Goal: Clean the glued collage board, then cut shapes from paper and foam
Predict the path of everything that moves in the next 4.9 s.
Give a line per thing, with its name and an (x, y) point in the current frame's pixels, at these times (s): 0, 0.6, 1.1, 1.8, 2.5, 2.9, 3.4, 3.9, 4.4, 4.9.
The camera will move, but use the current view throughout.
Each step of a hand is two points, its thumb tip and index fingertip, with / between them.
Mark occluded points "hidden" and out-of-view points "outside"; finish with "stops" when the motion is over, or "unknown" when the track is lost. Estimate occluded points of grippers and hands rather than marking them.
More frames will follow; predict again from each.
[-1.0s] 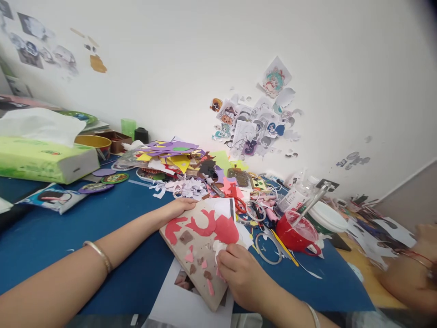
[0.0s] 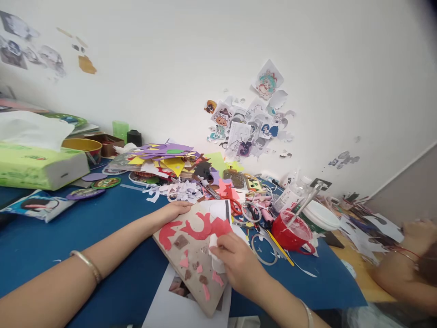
crumpled white tissue: (214, 242) (222, 237) (220, 237) (217, 237) (211, 241) (221, 239) (249, 227) (270, 256) (258, 255) (260, 263)
right hand: (225, 253)/(210, 251) (230, 241)/(217, 240) (224, 242)/(215, 240) (220, 243)/(211, 246) (219, 248)/(211, 255) (227, 242)/(218, 250) (251, 233)/(246, 234) (273, 249)/(273, 256) (262, 259)/(261, 252) (264, 269)/(264, 264)

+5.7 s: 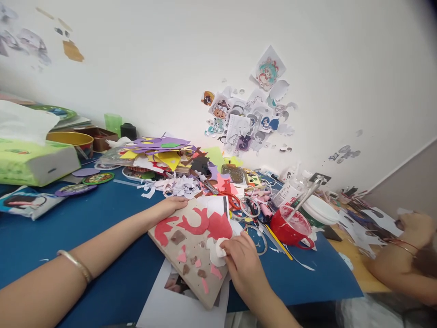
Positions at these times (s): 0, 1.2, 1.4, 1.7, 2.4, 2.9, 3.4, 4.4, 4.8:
crumpled white tissue: (221, 247) (206, 243) (218, 230) (207, 244) (229, 225) (219, 238) (225, 255) (241, 241) (226, 243)
right hand: (234, 252)/(222, 249) (217, 247)/(205, 244) (224, 235)/(219, 226) (218, 252)/(203, 253) (233, 234)/(228, 220) (234, 240)/(225, 237) (236, 261)/(224, 263) (245, 251)/(238, 245) (237, 246)/(220, 238)

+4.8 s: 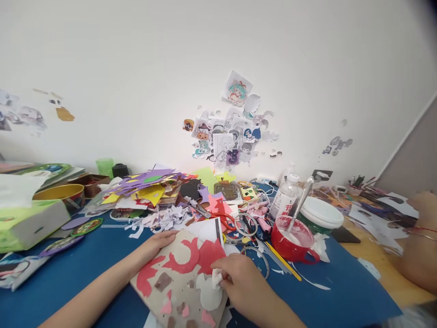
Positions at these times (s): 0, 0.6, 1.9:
cardboard collage board with red and pink shapes: (182, 282) (182, 282) (185, 265)
crumpled white tissue: (217, 278) (203, 275) (326, 248)
right hand: (230, 280)/(210, 273) (218, 278)/(203, 268) (334, 245)/(332, 246)

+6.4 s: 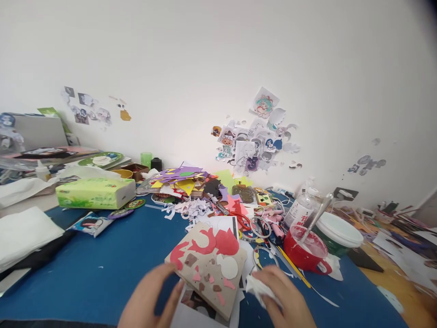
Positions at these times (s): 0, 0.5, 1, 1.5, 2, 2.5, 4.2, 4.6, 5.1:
cardboard collage board with red and pink shapes: (207, 265) (206, 264) (206, 266) (207, 266) (207, 265) (207, 267) (210, 268) (214, 266) (219, 264)
larger crumpled white tissue: (259, 288) (218, 263) (221, 262) (226, 254) (222, 254) (230, 265) (263, 287) (256, 282) (248, 277)
left hand: (183, 285)/(181, 269) (196, 285)/(178, 247) (196, 283)/(177, 243) (196, 285)/(179, 246) (194, 283)/(178, 244) (192, 288)/(177, 243) (191, 292)/(181, 248) unknown
right hand: (259, 289)/(246, 278) (223, 272)/(220, 273) (227, 258)/(224, 268) (229, 255)/(223, 260) (231, 248)/(224, 254) (235, 267)/(231, 278) (265, 288)/(261, 286) unknown

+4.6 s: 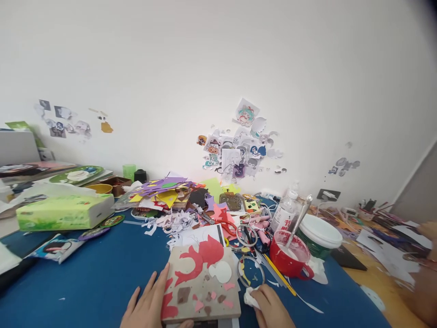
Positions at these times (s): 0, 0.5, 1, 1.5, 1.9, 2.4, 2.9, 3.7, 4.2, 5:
larger crumpled white tissue: (240, 300) (231, 295) (234, 291) (232, 285) (246, 290) (232, 305) (263, 290) (260, 266) (205, 275) (206, 279)

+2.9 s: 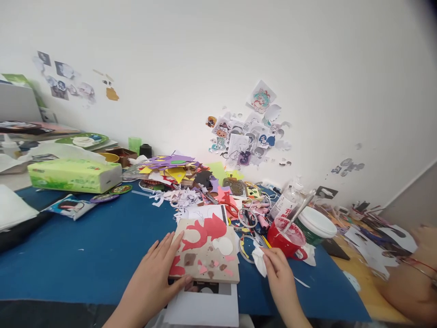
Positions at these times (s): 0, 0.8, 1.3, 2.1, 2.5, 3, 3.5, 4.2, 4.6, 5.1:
larger crumpled white tissue: (260, 261) (260, 242) (209, 243) (211, 247) (214, 244) (218, 240) (218, 243) (194, 266) (201, 262) (205, 267)
right hand: (261, 256)/(254, 252) (261, 243)/(253, 238) (213, 246)/(208, 255) (212, 247)/(208, 255) (213, 248)/(208, 255) (221, 237)/(211, 238) (217, 238)/(210, 242) (196, 267)/(191, 271) (204, 259)/(198, 263) (209, 262)/(199, 267)

